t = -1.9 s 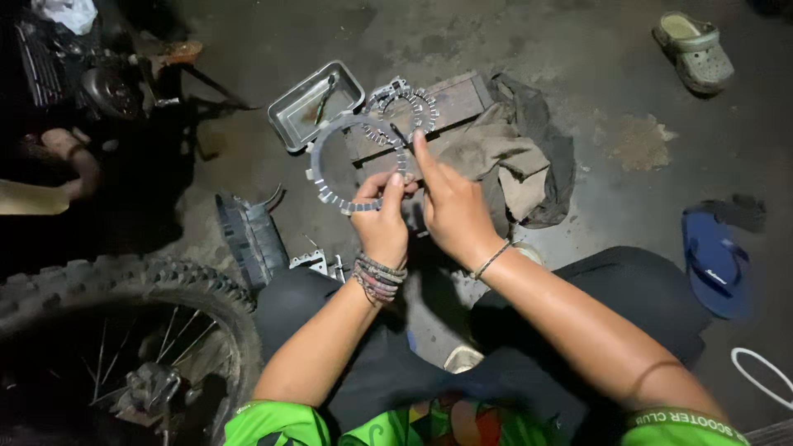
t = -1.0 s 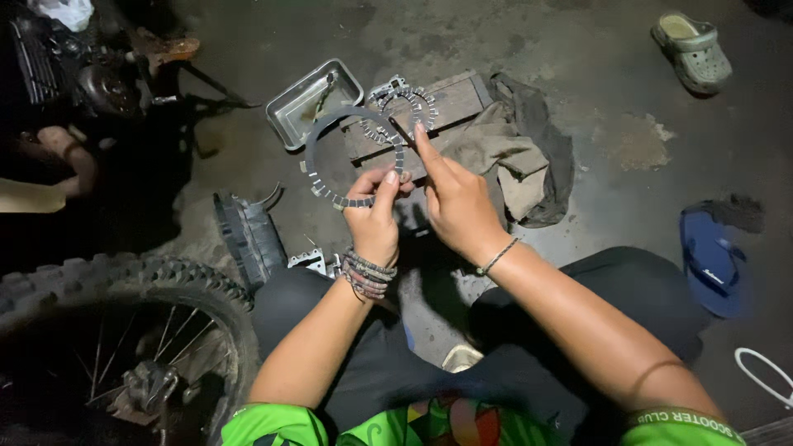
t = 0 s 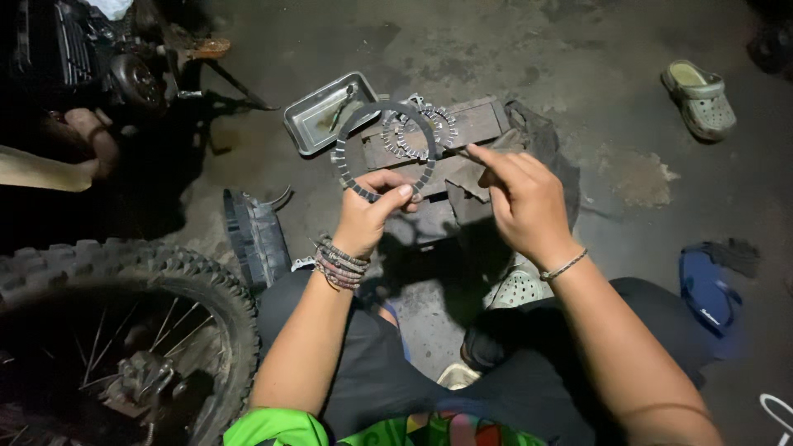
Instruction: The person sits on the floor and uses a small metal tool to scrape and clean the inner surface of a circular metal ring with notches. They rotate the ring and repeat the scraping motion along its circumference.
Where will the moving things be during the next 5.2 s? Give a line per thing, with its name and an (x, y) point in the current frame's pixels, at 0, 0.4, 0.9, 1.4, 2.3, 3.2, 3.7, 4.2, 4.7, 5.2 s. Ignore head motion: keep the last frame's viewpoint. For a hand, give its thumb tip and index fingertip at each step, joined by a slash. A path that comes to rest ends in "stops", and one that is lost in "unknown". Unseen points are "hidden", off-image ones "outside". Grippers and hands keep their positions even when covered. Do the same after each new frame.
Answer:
right hand: (496, 181)/(470, 153) (497, 179)/(474, 157) (496, 178)/(473, 153) (489, 179)/(464, 153) (495, 177)/(465, 149) (500, 171)/(474, 150) (504, 180)/(470, 150) (506, 167)/(478, 148) (499, 176)/(470, 148) (517, 162)/(490, 143)

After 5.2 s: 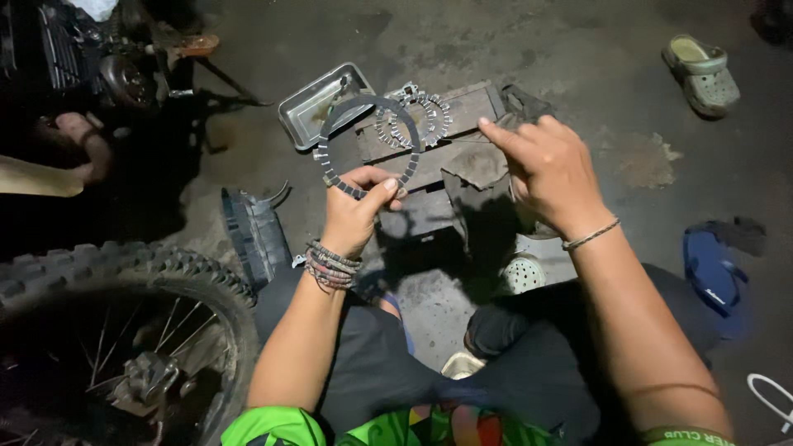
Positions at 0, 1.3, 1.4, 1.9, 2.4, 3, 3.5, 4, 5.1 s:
notched metal clutch ring: (368, 147) (365, 146) (369, 147) (382, 152) (376, 153) (374, 154) (375, 147) (419, 164) (426, 214)
thin hacksaw blade: hidden (594, 154) hidden hidden hidden hidden (475, 126) (483, 143) (497, 244)
left hand: (397, 181)/(398, 178) (395, 180)/(397, 177) (398, 182)/(399, 178) (408, 188)/(407, 186) (405, 186)/(405, 184) (399, 188)/(400, 185) (402, 180)/(401, 176) (452, 212)/(447, 191) (402, 180)/(410, 198)
right hand: (510, 149)/(482, 131) (508, 155)/(478, 135) (500, 153)/(469, 137) (493, 158)/(463, 140) (495, 155)/(465, 142) (484, 163)/(454, 145) (510, 152)/(493, 115) (466, 149)/(467, 169) (481, 177)/(492, 117)

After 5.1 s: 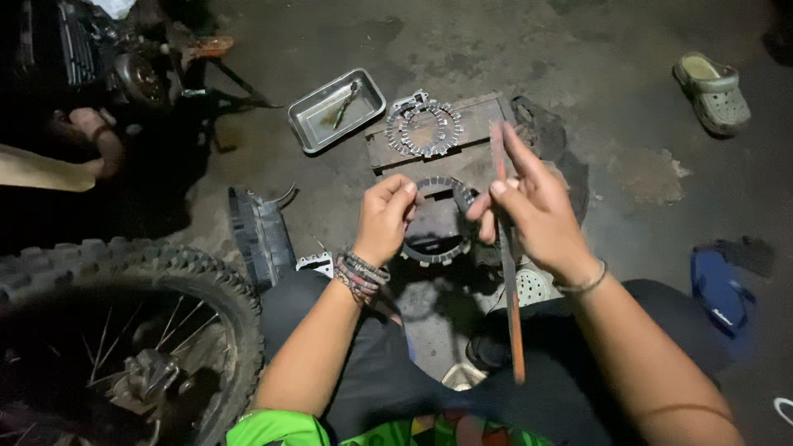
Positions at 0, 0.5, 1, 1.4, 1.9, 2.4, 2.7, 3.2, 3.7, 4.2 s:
notched metal clutch ring: (436, 221) (438, 210) (433, 208) (431, 210) (427, 212) (431, 208) (429, 208) (432, 213) (430, 206) (436, 210)
thin hacksaw blade: (508, 254) (417, 183) (417, 182) (416, 182) (412, 181) (415, 181) (414, 183) (414, 186) (407, 188) (416, 182)
left hand: (413, 185)/(420, 204) (401, 180)/(414, 200) (397, 178)/(410, 200) (398, 177)/(412, 201) (399, 182)/(410, 204) (397, 178)/(411, 201) (397, 178)/(411, 202) (401, 182)/(412, 207) (396, 173)/(408, 196) (400, 179)/(413, 201)
right hand: (494, 186)/(506, 126) (448, 242)/(421, 194) (451, 245)/(422, 193) (450, 243)/(420, 193) (445, 236)/(418, 191) (450, 237)/(419, 191) (451, 237)/(417, 194) (451, 238)/(421, 195) (449, 239)/(417, 201) (450, 237)/(422, 193)

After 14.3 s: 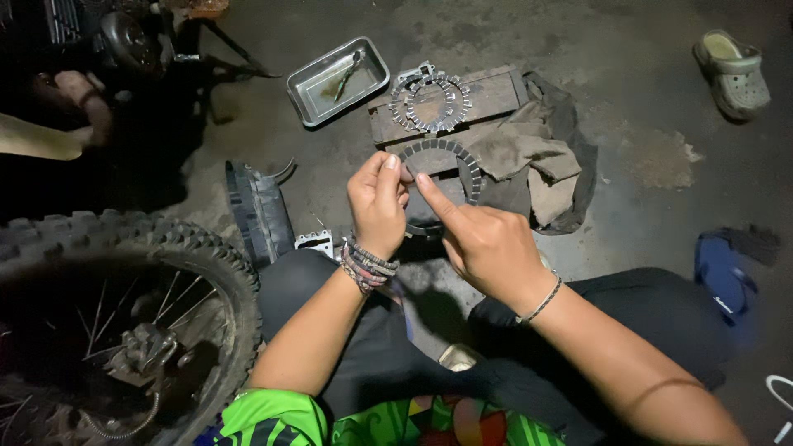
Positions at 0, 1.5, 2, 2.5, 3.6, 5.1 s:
notched metal clutch ring: (435, 187) (439, 190) (430, 187) (430, 207) (431, 216) (423, 180)
thin hacksaw blade: (410, 171) (414, 168) (421, 162) (479, 143) hidden (416, 153)
left hand: (393, 156)/(409, 179) (399, 158)/(415, 182) (390, 153)/(404, 177) (403, 168)/(409, 178) (409, 173)/(418, 187) (388, 157)/(403, 165)
right hand: (458, 226)/(422, 180) (457, 226)/(422, 179) (460, 227)/(431, 175) (517, 162)/(493, 141) (510, 171)/(482, 158) (451, 209)/(423, 162)

